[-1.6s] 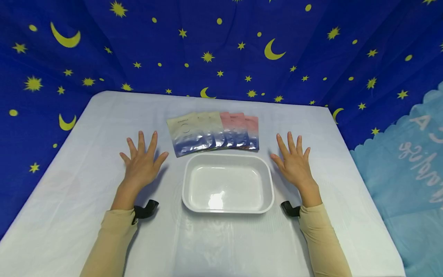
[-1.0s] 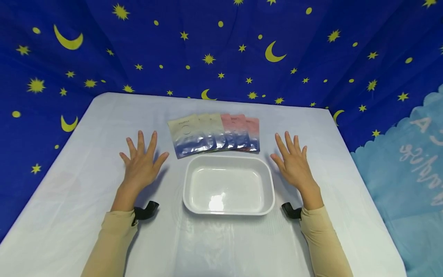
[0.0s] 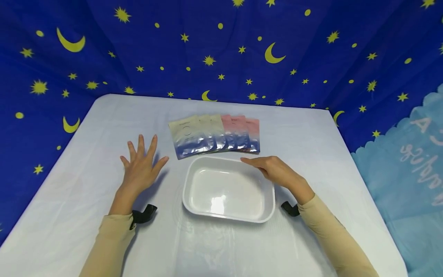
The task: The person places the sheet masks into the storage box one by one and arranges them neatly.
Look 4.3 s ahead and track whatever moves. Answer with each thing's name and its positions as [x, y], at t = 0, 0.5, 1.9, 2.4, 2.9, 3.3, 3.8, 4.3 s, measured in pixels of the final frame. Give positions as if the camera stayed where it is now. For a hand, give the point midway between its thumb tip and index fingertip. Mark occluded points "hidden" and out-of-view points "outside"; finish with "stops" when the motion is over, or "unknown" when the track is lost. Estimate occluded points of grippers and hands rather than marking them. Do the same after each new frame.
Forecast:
white plastic storage box: [229, 189] [257, 192] [297, 161] stops
right hand: [248, 164] [285, 176] [329, 169] stops

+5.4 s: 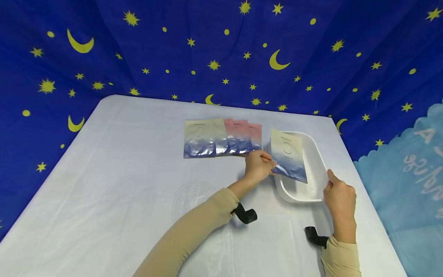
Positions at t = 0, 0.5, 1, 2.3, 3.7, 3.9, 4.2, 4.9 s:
yellow and blue sheet mask packet: [289, 155] [289, 168] [291, 177] [291, 177] [291, 177] [291, 177] hidden hidden
yellow and blue sheet mask packet: [199, 138] [199, 138] [199, 138] [193, 138] [261, 135] [278, 147] [287, 163] [289, 176]
left hand: [272, 161] [280, 169] [245, 148] [186, 147] [250, 146] [267, 155] [279, 167] [235, 144]

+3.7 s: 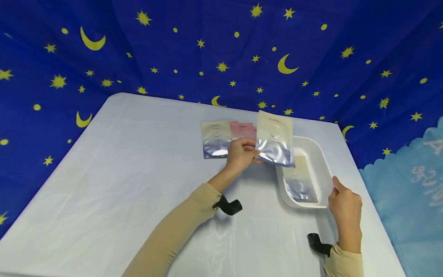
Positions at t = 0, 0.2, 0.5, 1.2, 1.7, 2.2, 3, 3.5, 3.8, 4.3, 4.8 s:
yellow and blue sheet mask packet: [275, 138] [290, 151] [298, 168] [300, 181] [300, 181] [300, 181] [300, 181] [300, 181] [300, 181] [300, 181] hidden
yellow and blue sheet mask packet: [217, 139] [217, 139] [217, 139] [217, 139] [217, 139] [218, 138] [220, 138] [222, 128] [238, 124] [287, 157] [299, 179]
left hand: [257, 149] [273, 159] [284, 171] [241, 146] [214, 143] [209, 147] [202, 146] [207, 138] [224, 139] [270, 167] [284, 173]

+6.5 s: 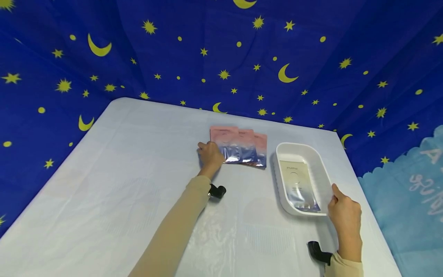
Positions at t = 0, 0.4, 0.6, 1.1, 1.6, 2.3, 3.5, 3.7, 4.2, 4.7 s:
pink and blue sheet mask packet: [226, 145] [227, 144] [227, 144] [246, 132] [292, 157] [299, 183] [301, 188] stops
left hand: [214, 154] [208, 152] [210, 151] [230, 145] [270, 166] [284, 180] [228, 154] [227, 154] [225, 156] [225, 152]

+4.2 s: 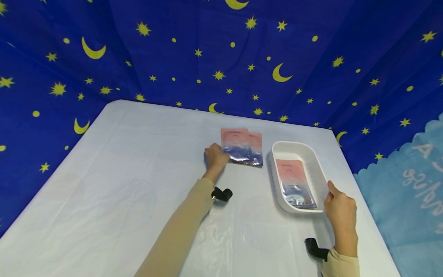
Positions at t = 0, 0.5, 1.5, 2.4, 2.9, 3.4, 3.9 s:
pink and blue sheet mask packet: [235, 145] [235, 144] [292, 156] [299, 186] stops
left hand: [221, 156] [222, 152] [277, 165] [266, 160] [239, 152] [235, 154] [233, 155]

